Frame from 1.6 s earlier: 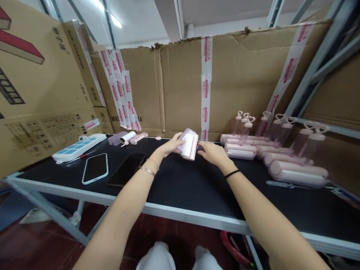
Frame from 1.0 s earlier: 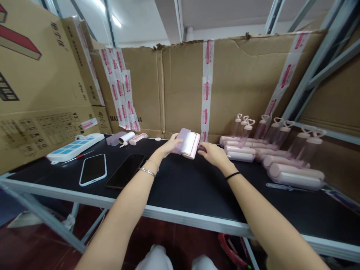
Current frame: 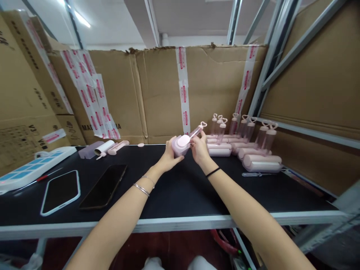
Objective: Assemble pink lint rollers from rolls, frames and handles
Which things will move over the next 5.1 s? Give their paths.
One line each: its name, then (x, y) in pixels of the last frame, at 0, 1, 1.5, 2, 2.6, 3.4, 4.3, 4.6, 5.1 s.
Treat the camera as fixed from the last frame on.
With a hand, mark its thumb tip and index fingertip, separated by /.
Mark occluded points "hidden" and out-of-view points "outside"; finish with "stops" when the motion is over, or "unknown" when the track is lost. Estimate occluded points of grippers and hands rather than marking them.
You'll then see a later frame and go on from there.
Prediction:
assembled pink lint roller: (183, 144) (217, 163) (233, 172) (231, 169) (244, 167) (241, 165) stops
white adhesive roll: (105, 147) (105, 147) hidden hidden (115, 166) (115, 171) (203, 170) (198, 166) (187, 157)
pink roller frame: (118, 147) (118, 147) (118, 147) (118, 147) (134, 166) (175, 173) stops
translucent handle with heart loop: (102, 155) hidden hidden hidden (115, 177) hidden (136, 179) stops
translucent purple roller cover: (178, 148) hidden hidden hidden (231, 173) (241, 171) stops
small pink end cap: (141, 145) (141, 145) (141, 145) (141, 145) (141, 145) (141, 145) (141, 145) (141, 145) (169, 162)
left hand: (252, 157)/(246, 135) (206, 146)/(201, 144) unknown
right hand: (260, 135)/(268, 126) (293, 128)/(318, 120) (277, 129)/(282, 118) (276, 131)/(277, 124) (275, 134)/(274, 128) (263, 142)/(261, 141) (252, 143)/(255, 141) unknown

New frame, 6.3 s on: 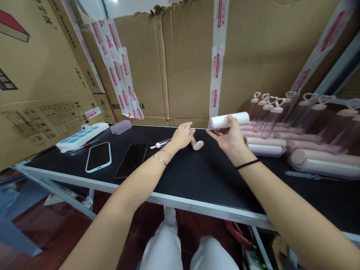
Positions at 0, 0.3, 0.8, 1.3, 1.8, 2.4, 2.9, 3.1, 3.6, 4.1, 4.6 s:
white adhesive roll: (229, 121) (223, 125) (204, 130) (201, 133) (203, 130) (211, 130) (206, 141) (207, 139) (201, 135) (198, 132) (200, 134)
pink roller frame: (196, 143) (196, 143) (196, 143) (196, 143) (196, 143) (200, 146) (203, 150) (204, 149) (203, 147) (204, 141) (206, 142)
left hand: (262, 127)/(261, 120) (260, 134)/(258, 123) (257, 129)/(257, 126) (253, 116)/(265, 118) (260, 115)/(264, 113) (256, 144)/(259, 134) (260, 146)/(265, 135) (266, 145)/(270, 132) (265, 138)/(266, 129) (259, 136)/(262, 125) (262, 138)/(266, 127)
right hand: (295, 115)/(294, 117) (289, 122)/(292, 122) (273, 136)/(275, 127) (270, 137)/(270, 129) (271, 136)/(272, 127) (278, 130)/(283, 124) (274, 138)/(277, 132) (273, 138)/(276, 131) (273, 142)/(275, 138) (274, 138)/(275, 129) (273, 140)/(272, 128)

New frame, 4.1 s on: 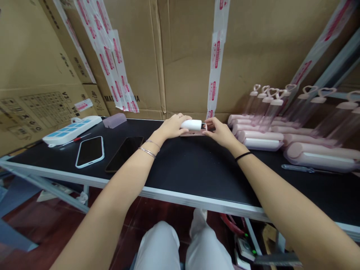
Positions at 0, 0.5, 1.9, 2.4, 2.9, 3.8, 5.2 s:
white adhesive roll: (191, 125) (194, 127) (214, 130) (209, 130) (218, 139) (218, 140) hidden
pink roller frame: (195, 133) (197, 134) (199, 137) (193, 138) (196, 145) (192, 146) (190, 143)
phone in light blue case: (90, 151) (90, 151) (90, 151) (90, 151) (90, 151) (22, 176) (84, 156)
left hand: (256, 130)/(259, 118) (259, 132)/(263, 120) (264, 138)/(264, 131) (267, 136)/(265, 134) (203, 131)/(192, 121) (177, 149)/(162, 139) (271, 140)/(263, 137)
right hand: (271, 132)/(273, 123) (270, 133)/(270, 121) (271, 135)/(261, 128) (268, 134)/(259, 130) (280, 135)/(271, 131) (280, 135)/(272, 130) (271, 138)/(263, 135)

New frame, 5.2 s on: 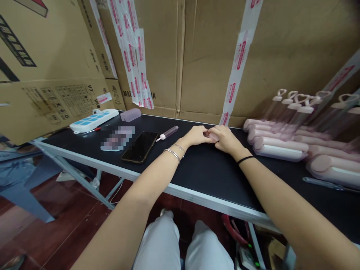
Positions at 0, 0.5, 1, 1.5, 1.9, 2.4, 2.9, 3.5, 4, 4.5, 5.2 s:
white adhesive roll: hidden hidden (221, 124) (224, 124) (227, 126) (222, 127) (213, 123) (211, 129) (208, 134) (205, 140) (184, 120)
pink roller frame: (209, 134) (209, 131) (208, 132) (212, 130) (212, 129) (212, 130) (210, 128) (218, 133) (207, 146) (207, 143) (191, 122)
translucent handle with heart loop: (168, 133) (168, 133) (168, 133) (168, 133) (168, 133) (168, 133) (168, 133) (191, 123) (205, 117) (234, 105) (207, 128)
left hand: (284, 140)/(277, 137) (282, 139)/(275, 136) (282, 140)/(275, 137) (283, 139)/(278, 135) (285, 141)/(280, 125) (278, 138)/(278, 129) (279, 132)/(274, 127) (256, 133)/(249, 124) (278, 119)/(275, 117) (284, 142)/(278, 130) (266, 114)/(263, 116)
right hand: (285, 139)/(277, 135) (284, 138)/(274, 134) (284, 137)/(274, 134) (284, 137)/(277, 132) (283, 137)/(277, 127) (285, 135)/(277, 129) (283, 132)/(283, 117) (286, 127)/(285, 129) (272, 130)/(276, 125) (301, 117)/(302, 118) (284, 132)/(282, 131)

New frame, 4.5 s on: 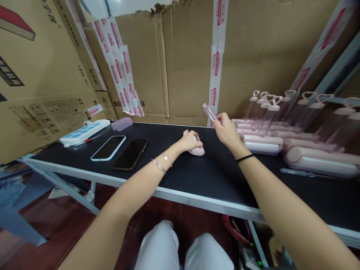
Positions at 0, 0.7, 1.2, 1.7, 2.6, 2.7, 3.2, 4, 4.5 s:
white adhesive roll: (195, 148) (173, 131) (174, 132) (176, 133) (179, 136) (179, 136) (173, 143) (162, 156) (177, 161)
pink roller frame: (197, 151) (181, 132) (182, 133) (185, 134) (187, 139) (187, 139) (183, 147) (178, 158) (193, 161)
translucent handle with heart loop: (211, 115) (194, 137) (194, 140) (194, 143) (195, 145) (195, 146) (193, 149) (194, 162) (209, 164)
translucent purple roller cover: (122, 124) (122, 124) (122, 124) (122, 124) (122, 124) (122, 124) (92, 127) (122, 152) (148, 161)
left hand: (270, 143)/(265, 133) (251, 119)/(250, 121) (252, 119)/(250, 118) (254, 120)/(252, 119) (259, 125)/(255, 121) (259, 125)/(254, 121) (199, 124)/(194, 119) (247, 126)/(247, 119) (246, 129)/(245, 123)
right hand: (283, 119)/(284, 119) (269, 134)/(269, 134) (267, 135)/(272, 141) (261, 138)/(267, 142) (262, 139)/(268, 143) (263, 139)/(269, 142) (262, 140)/(268, 143) (267, 137)/(271, 138) (267, 139)/(271, 139)

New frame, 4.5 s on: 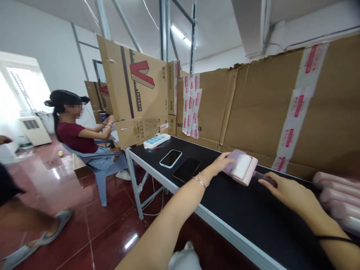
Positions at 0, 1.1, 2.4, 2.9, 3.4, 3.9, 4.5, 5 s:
white adhesive roll: (242, 167) (241, 150) (287, 164) (288, 168) (288, 168) (288, 168) (298, 175) (278, 181)
pink roller frame: (250, 171) (244, 153) (287, 159) (289, 163) (289, 163) (289, 163) (295, 170) (278, 176)
translucent handle with heart loop: (264, 178) (253, 159) (302, 148) (304, 152) (304, 152) (304, 152) (320, 157) (308, 161)
translucent purple roller cover: (234, 161) hidden (286, 165) (288, 169) (288, 169) (288, 169) (296, 177) (277, 184)
clear blue pen: outside outside hidden hidden (265, 168) hidden hidden hidden
right hand: (328, 178)/(333, 181) (324, 177)/(329, 178) outside outside outside outside outside outside

